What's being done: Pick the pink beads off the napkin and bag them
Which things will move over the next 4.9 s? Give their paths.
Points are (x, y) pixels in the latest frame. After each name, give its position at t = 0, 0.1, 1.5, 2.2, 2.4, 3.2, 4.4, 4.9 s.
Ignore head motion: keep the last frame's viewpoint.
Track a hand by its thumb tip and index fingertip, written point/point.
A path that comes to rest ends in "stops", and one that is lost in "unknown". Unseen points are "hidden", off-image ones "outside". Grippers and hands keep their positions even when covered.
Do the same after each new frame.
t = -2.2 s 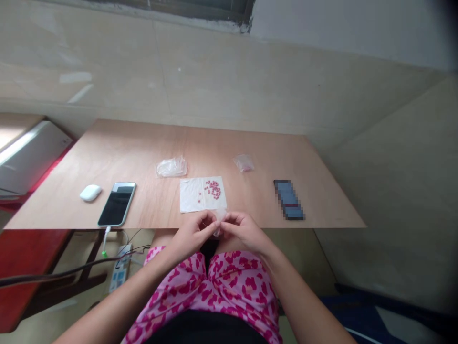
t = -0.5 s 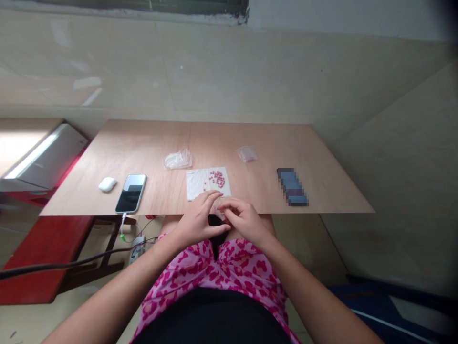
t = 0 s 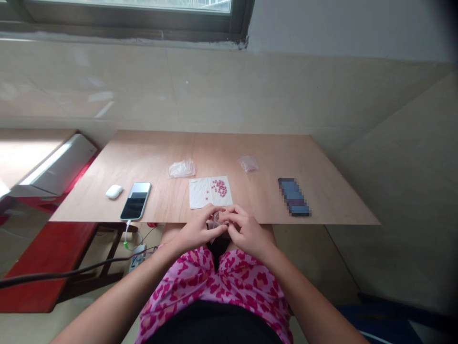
small clear plastic bag: (215, 220) (216, 219) (212, 224) (215, 222) (215, 221) (201, 188) (181, 168) (180, 162)
left hand: (226, 226)/(228, 213) (226, 226)/(230, 213) (223, 234)/(219, 226) (224, 232)/(224, 219) (223, 231)/(223, 218) (205, 194)/(203, 183) (179, 156)/(191, 161) (179, 157)/(182, 153)
right hand: (230, 225)/(219, 225) (229, 226)/(218, 227) (224, 240)/(209, 222) (225, 234)/(212, 226) (225, 232)/(213, 226) (230, 177)/(224, 174) (210, 166)/(205, 166) (206, 179)/(200, 179)

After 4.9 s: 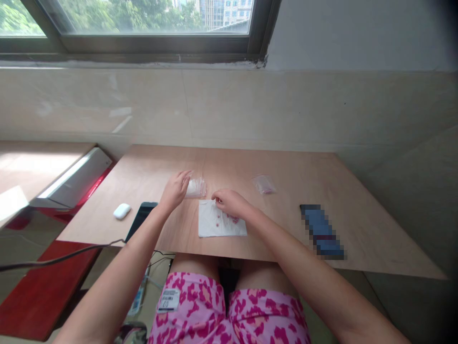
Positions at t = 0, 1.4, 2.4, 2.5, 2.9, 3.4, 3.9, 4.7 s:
small clear plastic bag: (265, 184) (265, 192) (238, 245) (239, 242) (241, 240) (236, 273) (233, 262) (234, 261)
left hand: (189, 178)/(193, 173) (207, 197)/(203, 182) (228, 254)/(227, 244) (229, 254)/(228, 242) (227, 247)/(226, 237) (242, 272)/(236, 281) (236, 272)/(232, 283) (232, 271)/(228, 276)
right hand: (218, 202)/(211, 202) (273, 187)/(274, 178) (254, 250)/(251, 243) (255, 248)/(252, 241) (256, 250)/(255, 247) (232, 281)/(234, 280) (232, 274)/(235, 278) (241, 270)/(241, 271)

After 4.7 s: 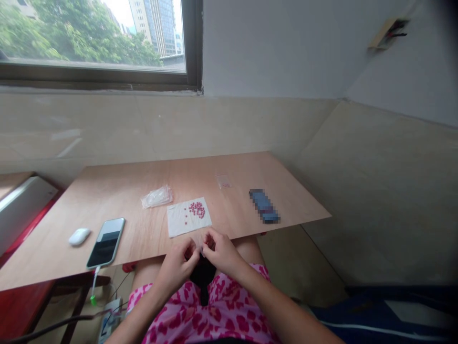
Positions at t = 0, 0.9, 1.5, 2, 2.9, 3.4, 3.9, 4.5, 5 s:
small clear plastic bag: (200, 243) (193, 247) (193, 242) (196, 249) (194, 248) (193, 254) hidden hidden hidden
left hand: (198, 249)/(195, 254) (201, 251)/(200, 233) (199, 252)/(199, 232) (200, 261)/(205, 241) (196, 253)/(203, 242) (195, 265)/(201, 257) (192, 257)/(198, 252) (191, 249)/(196, 249) (197, 250)/(202, 243)
right hand: (205, 247)/(204, 247) (206, 245)/(194, 246) (197, 246)/(198, 249) (193, 261)/(195, 258) (195, 256)/(193, 252) (189, 275)/(193, 273) (188, 279)/(190, 271) (195, 265)/(190, 257) (197, 257)/(192, 253)

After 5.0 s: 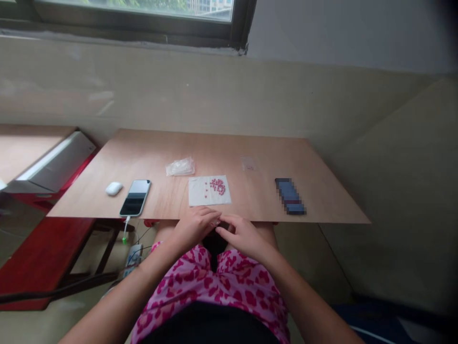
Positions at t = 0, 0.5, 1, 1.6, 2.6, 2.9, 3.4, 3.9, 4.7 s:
small clear plastic bag: hidden (203, 202) (201, 189) (205, 181) (207, 181) (199, 174) (187, 172) (190, 166) hidden
left hand: (218, 223)/(223, 217) (204, 209)/(207, 202) (195, 184)/(201, 181) (202, 179)/(203, 180) (203, 178)/(206, 182) (201, 179)/(203, 176) (185, 162)/(192, 164) (187, 160)/(188, 163) (198, 170)/(191, 159)
right hand: (218, 229)/(212, 224) (212, 214)/(201, 205) (220, 186)/(220, 173) (216, 191)/(217, 175) (216, 190)/(216, 176) (217, 190)/(216, 176) (217, 189)/(215, 177) (214, 188)/(214, 177) (244, 160)/(243, 160)

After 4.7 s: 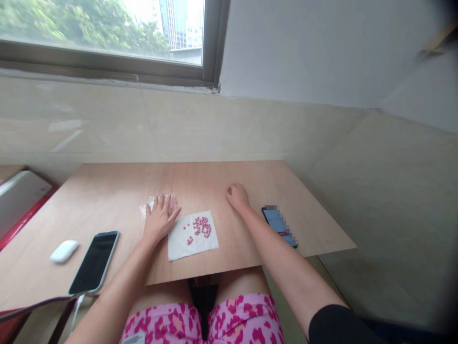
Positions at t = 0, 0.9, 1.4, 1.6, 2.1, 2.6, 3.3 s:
small clear plastic bag: (233, 190) (214, 274) (210, 263) (210, 263) (207, 276) (220, 280) (210, 301)
left hand: (179, 209)/(170, 196) (208, 287)/(210, 285) (198, 270)/(198, 263) (197, 266)/(198, 256) (195, 275)/(196, 258) (197, 271)/(195, 258) (214, 294)/(209, 309)
right hand: (228, 192)/(227, 191) (224, 269)/(223, 247) (224, 264)/(221, 261) (223, 266)/(221, 265) (221, 282)/(220, 281) (219, 281)/(220, 282) (208, 298)/(210, 307)

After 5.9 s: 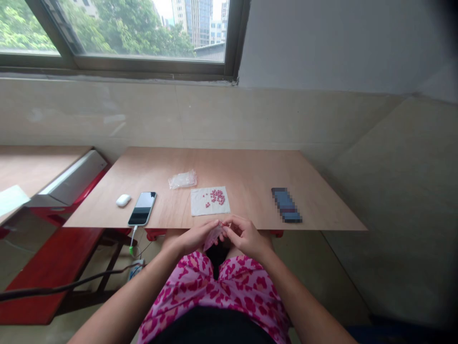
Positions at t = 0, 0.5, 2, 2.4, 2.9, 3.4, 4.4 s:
small clear plastic bag: (214, 235) (217, 227) (215, 230) (210, 221) (197, 197) (202, 193) (194, 179)
left hand: (219, 221)/(226, 235) (224, 229)/(228, 229) (218, 238)/(222, 231) (216, 227)/(216, 219) (202, 202)/(199, 194) (203, 199)/(205, 193) (197, 171)/(201, 176)
right hand: (223, 229)/(222, 231) (223, 237)/(217, 232) (223, 246)/(212, 228) (225, 237)/(216, 216) (234, 200)/(232, 198) (223, 193)/(221, 189) (218, 195)/(219, 189)

